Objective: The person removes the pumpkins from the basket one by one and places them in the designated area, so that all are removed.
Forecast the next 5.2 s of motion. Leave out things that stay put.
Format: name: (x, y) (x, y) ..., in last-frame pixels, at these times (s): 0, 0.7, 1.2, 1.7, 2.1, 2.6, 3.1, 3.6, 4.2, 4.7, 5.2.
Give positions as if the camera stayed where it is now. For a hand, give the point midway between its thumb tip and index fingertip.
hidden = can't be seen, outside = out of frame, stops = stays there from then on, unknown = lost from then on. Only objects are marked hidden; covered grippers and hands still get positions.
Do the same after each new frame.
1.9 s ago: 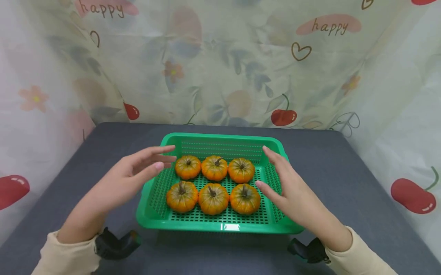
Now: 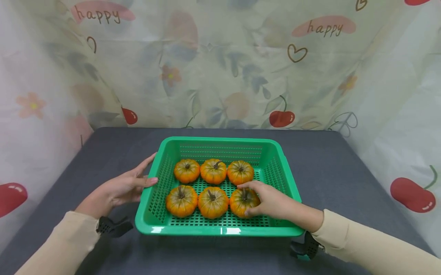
small orange pumpkin: (245, 202) (244, 204) (244, 207) (247, 198) (260, 186) (287, 163) (308, 149) (314, 150) (305, 162) (301, 167) (301, 167)
right hand: (240, 197) (240, 201) (239, 203) (242, 193) (254, 181) (282, 160) (303, 145) (309, 145) (299, 156) (296, 160) (294, 160)

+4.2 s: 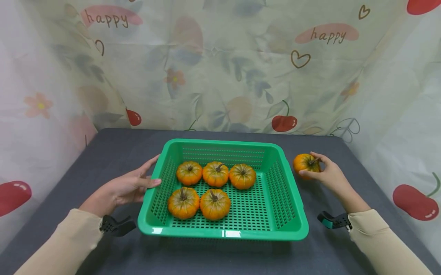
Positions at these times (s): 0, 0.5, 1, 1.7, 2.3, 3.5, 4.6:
right hand: (301, 160) (298, 165) (296, 164) (296, 164) (297, 164) (309, 148) (256, 145)

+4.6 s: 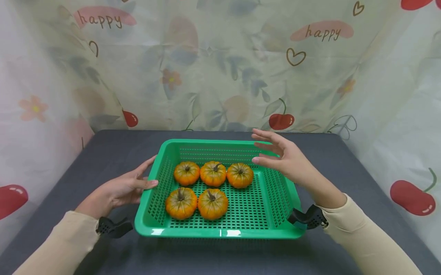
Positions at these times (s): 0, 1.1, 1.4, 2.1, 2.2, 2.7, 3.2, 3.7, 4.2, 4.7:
small orange pumpkin: (213, 204) (213, 204) (213, 204) (213, 209) (214, 210) (214, 212) (215, 213) (215, 212) (215, 206) (215, 199)
right hand: (252, 144) (210, 186) (210, 194) (210, 206) (210, 206) (210, 209) (212, 210) (212, 209) (210, 204) (209, 197)

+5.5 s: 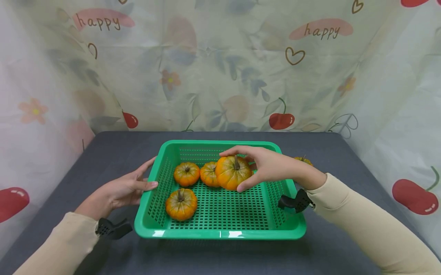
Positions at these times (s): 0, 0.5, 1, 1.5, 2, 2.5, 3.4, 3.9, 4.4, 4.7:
small orange pumpkin: (234, 172) (259, 156) (290, 148) (320, 153) (330, 156) (328, 165) (326, 172) stops
right hand: (228, 172) (254, 155) (285, 144) (315, 148) (323, 151) (321, 158) (319, 165) stops

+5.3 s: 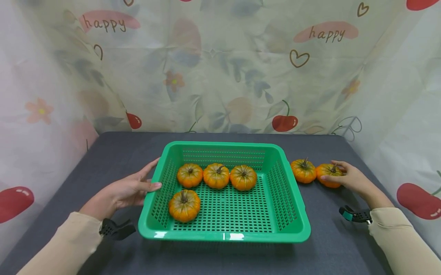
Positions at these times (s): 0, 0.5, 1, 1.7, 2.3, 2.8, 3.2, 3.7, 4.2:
right hand: (322, 167) (334, 158) (335, 137) (279, 134) (226, 152) (202, 174) (192, 187) (185, 196) (185, 201)

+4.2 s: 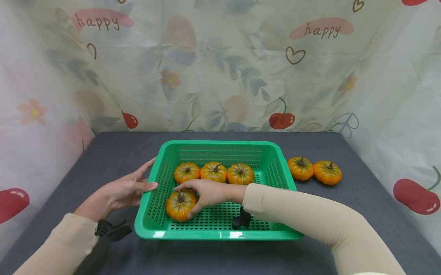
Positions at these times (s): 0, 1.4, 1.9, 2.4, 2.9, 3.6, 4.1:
small orange pumpkin: (181, 205) (185, 194) (192, 179) (209, 160) (233, 146) (279, 132) (308, 137)
right hand: (182, 200) (184, 192) (190, 178) (205, 159) (230, 145) (276, 130) (303, 135)

